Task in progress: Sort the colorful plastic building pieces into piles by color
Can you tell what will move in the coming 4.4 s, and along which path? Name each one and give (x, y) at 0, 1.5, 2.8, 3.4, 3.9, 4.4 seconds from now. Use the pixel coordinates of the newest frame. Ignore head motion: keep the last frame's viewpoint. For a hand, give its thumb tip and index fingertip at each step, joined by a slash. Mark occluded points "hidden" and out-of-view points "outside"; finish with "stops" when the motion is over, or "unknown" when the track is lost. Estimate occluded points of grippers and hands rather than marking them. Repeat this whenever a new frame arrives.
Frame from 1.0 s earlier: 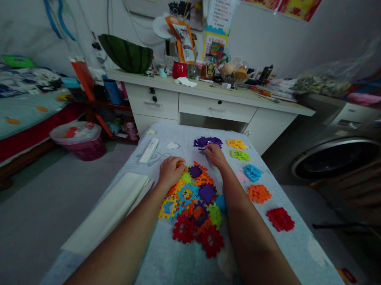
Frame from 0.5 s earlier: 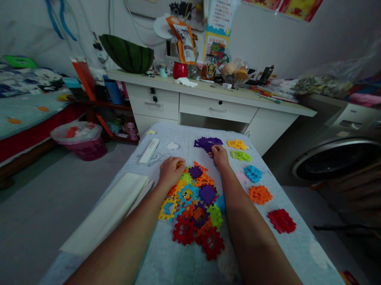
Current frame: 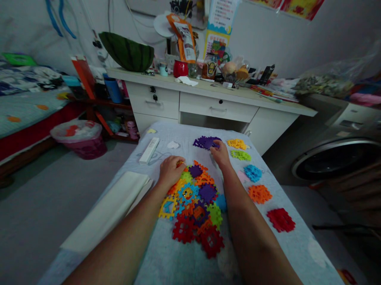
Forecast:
purple plastic building piece: (195, 170) (212, 147) hidden hidden hidden hidden
purple plastic building piece: (207, 192) (207, 192) (207, 193) (214, 184) (210, 183) (215, 160)

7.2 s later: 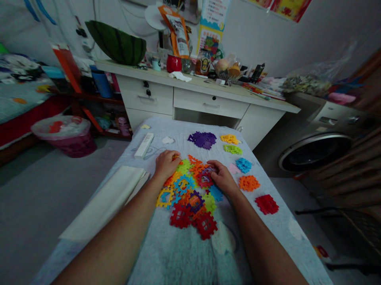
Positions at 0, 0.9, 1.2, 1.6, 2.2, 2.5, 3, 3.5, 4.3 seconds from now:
purple window building piece: (206, 173) (205, 171) (206, 171) (208, 169) (208, 169) (208, 168) (209, 169) (219, 163) (215, 165)
right hand: (210, 174)/(206, 164) (209, 173)/(207, 164) (210, 173)/(207, 164) (211, 172)/(208, 164) (211, 171)/(208, 165) (212, 170)/(209, 164) (212, 168)/(211, 164) (222, 161)/(222, 159) (221, 163)/(220, 161)

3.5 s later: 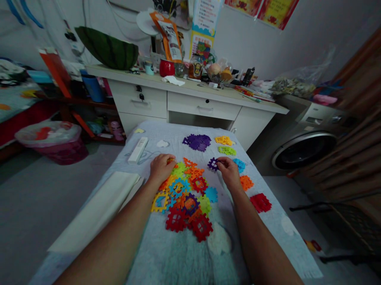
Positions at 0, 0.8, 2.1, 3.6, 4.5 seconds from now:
purple window building piece: (213, 165) (210, 166) hidden (203, 146) (201, 145)
left hand: (174, 161)/(175, 159) (170, 158)/(174, 157) (164, 163)/(172, 152) stops

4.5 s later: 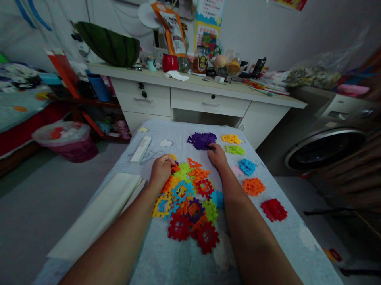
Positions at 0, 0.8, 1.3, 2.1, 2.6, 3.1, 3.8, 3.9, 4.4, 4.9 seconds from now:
orange plastic building piece: (194, 164) (194, 164) (194, 164) (194, 164) (194, 164) (194, 164) (196, 159) (198, 157) (204, 147) (250, 178)
right hand: (209, 151)/(208, 146) (209, 151)/(208, 147) (210, 152)/(208, 148) (210, 152)/(208, 147) (208, 154)/(206, 150) (202, 159)/(200, 159) (200, 163)/(200, 164) (201, 161)/(201, 162) (208, 154)/(206, 151) (256, 177)/(253, 176)

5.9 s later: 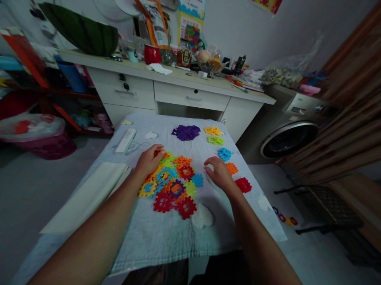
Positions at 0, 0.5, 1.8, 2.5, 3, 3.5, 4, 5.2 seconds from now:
orange plastic building piece: (182, 162) (183, 161) (235, 167) (233, 168) (233, 168) hidden hidden hidden
orange plastic building piece: hidden hidden (182, 162) (180, 162) (188, 156) (236, 159) hidden (232, 168)
yellow plastic building piece: hidden hidden (164, 157) (164, 157) (164, 157) (164, 157) (164, 157) (175, 146)
left hand: (164, 152)/(164, 148) (162, 153)/(168, 151) (161, 161)/(161, 155) (167, 192)/(163, 164) (169, 186)/(165, 163) (168, 181)/(164, 161) stops
right hand: (206, 168)/(204, 165) (191, 164)/(188, 160) (242, 170)/(241, 165) (186, 162)/(185, 158) (194, 160)/(192, 157) (237, 162)/(236, 156) unknown

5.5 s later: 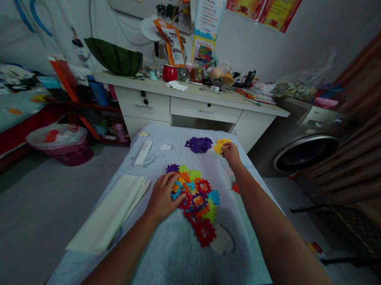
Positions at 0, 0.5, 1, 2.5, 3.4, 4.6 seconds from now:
yellow plastic building piece: (219, 148) (227, 142) stops
red plastic building piece: (202, 187) (202, 187) (202, 187) (208, 184) hidden (261, 209)
right hand: (222, 149)/(222, 146) (229, 142)/(232, 140) (227, 139)/(230, 138) (210, 181)/(211, 180) unknown

